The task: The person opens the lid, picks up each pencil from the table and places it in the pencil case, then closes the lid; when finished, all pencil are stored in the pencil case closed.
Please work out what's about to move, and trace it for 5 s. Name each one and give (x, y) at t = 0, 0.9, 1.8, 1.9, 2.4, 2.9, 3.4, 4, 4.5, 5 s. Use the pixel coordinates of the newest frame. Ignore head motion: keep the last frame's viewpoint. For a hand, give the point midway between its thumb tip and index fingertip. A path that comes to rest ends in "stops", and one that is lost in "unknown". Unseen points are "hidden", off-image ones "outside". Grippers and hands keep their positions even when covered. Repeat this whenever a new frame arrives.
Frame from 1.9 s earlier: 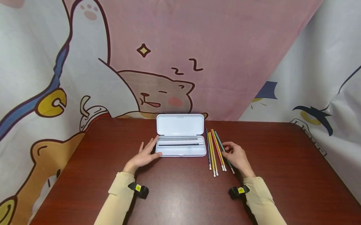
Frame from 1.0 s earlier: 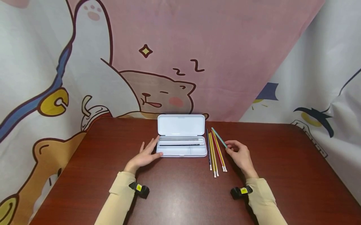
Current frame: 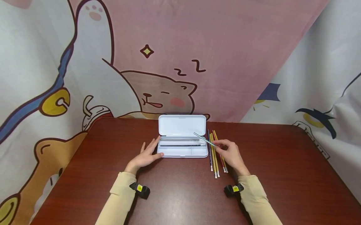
green pencil: (212, 144) (195, 141) (181, 143) stops
right hand: (219, 145) (202, 142) (187, 144) (185, 144) (188, 144) (197, 144) (205, 145) (216, 146) (222, 149) (225, 150)

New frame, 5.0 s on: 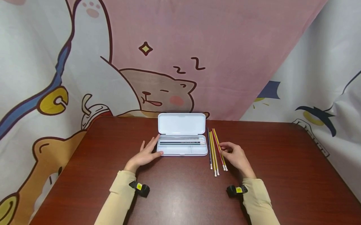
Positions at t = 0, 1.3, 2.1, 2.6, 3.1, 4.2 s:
yellow pencil: (220, 149) (220, 147) (222, 145) (223, 144) (215, 141) (195, 138)
right hand: (225, 148) (225, 147) (228, 146) (229, 146) (223, 144) (201, 139)

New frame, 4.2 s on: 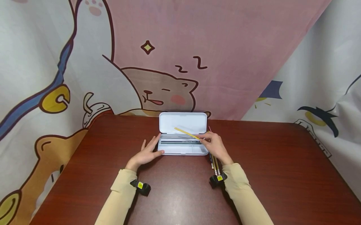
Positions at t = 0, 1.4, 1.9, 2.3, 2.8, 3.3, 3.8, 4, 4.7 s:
yellow pencil: (196, 137) (182, 139) stops
right hand: (202, 139) (190, 137) (195, 136) (203, 137) (212, 139) (219, 143) (222, 146) stops

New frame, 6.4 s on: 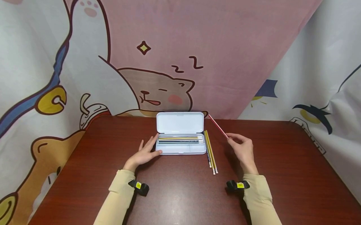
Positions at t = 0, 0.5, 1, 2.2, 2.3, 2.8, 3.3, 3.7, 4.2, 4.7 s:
red pencil: (225, 134) (218, 135) (210, 136) (190, 139) (189, 139) (180, 142) stops
right hand: (232, 137) (225, 138) (217, 139) (200, 140) (199, 140) (192, 141) (191, 141) (197, 140) (205, 142) (214, 147)

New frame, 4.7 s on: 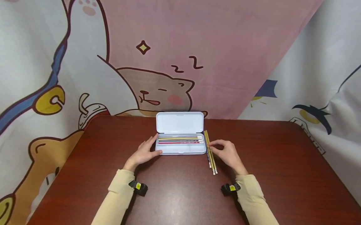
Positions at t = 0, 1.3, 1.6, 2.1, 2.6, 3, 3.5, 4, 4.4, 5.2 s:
yellow pencil: (212, 151) (212, 150) (214, 149) (219, 148) (223, 142) (220, 140) (211, 139) (203, 138) (195, 138) (180, 139)
right hand: (214, 147) (217, 150) (219, 151) (225, 150) (230, 145) (227, 143) (219, 142) (211, 142) (205, 140) (193, 139)

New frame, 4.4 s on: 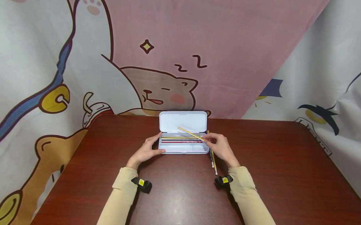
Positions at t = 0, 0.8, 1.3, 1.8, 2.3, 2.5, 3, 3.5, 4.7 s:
yellow pencil: (198, 137) (183, 138) stops
right hand: (208, 140) (196, 139) (194, 139) (201, 137) (211, 137) (213, 139) (215, 141) (217, 144) (220, 145)

